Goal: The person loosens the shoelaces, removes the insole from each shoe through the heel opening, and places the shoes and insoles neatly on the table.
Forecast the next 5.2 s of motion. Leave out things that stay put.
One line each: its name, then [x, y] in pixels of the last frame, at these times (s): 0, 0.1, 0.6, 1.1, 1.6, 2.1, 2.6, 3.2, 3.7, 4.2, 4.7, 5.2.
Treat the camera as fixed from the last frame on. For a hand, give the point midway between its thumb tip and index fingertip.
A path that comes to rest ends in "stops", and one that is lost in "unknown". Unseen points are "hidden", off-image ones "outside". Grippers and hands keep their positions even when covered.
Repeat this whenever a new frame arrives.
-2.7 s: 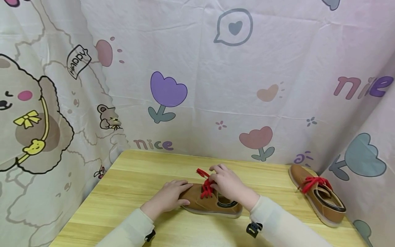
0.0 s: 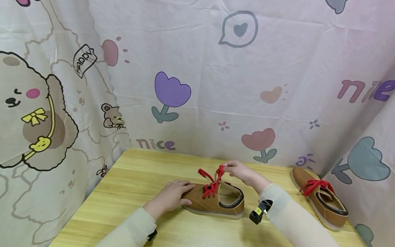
red shoelace: [213, 183] [213, 182] [213, 181] [213, 180] [214, 182] [215, 180] [220, 177] [227, 173] [232, 175] [220, 186] stops
right hand: [219, 172] [219, 170] [218, 169] [219, 170] [223, 173] [224, 167] [233, 158] [248, 148] [261, 158] unknown

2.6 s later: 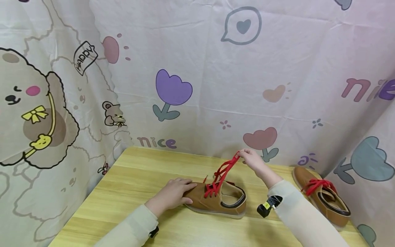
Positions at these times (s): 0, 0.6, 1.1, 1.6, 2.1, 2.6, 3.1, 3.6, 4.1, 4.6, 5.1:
red shoelace: [221, 176] [229, 172] [234, 175] [221, 185] [221, 185] [223, 184] [223, 184] [232, 178] [239, 174] [244, 174] [240, 183]
right hand: [234, 157] [250, 147] [263, 158] unknown

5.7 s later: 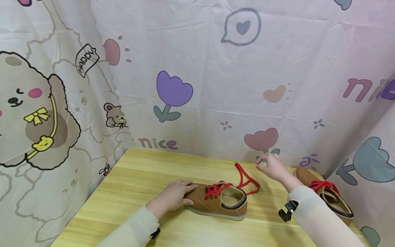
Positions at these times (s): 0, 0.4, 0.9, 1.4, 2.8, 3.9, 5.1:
right hand: [254, 167] [251, 171] [247, 179] [242, 187] [240, 203] [234, 200] [228, 198]

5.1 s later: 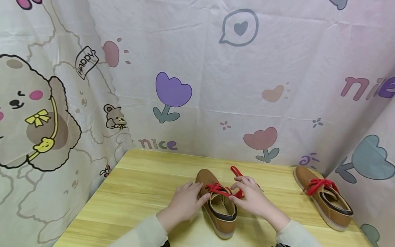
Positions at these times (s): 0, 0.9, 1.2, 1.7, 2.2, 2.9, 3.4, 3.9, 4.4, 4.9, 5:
right hand: [228, 197] [226, 203] [225, 203] [228, 199] [228, 202] [236, 204] [227, 198] [229, 193] [235, 194] [233, 193] [232, 193]

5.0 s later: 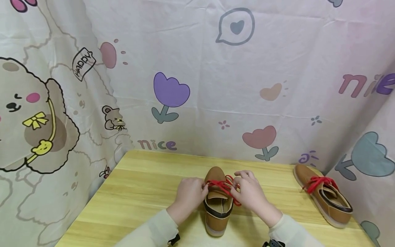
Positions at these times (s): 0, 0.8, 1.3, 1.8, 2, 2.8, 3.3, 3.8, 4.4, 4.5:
left hand: [201, 191] [200, 186] [204, 176] [205, 179] [205, 180] [204, 187] [205, 178] [204, 178] [196, 184] [195, 185]
right hand: [231, 192] [229, 193] [229, 203] [229, 205] [231, 204] [237, 196] [240, 202] [241, 202] [238, 196] [238, 196]

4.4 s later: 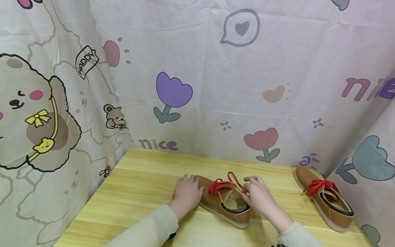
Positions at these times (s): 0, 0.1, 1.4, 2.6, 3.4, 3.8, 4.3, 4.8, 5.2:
left hand: [197, 185] [196, 186] [195, 187] [192, 191] [196, 196] stops
right hand: [239, 198] [239, 197] [245, 198] [241, 193] [229, 198] [227, 201] [228, 202] [229, 197] [233, 193]

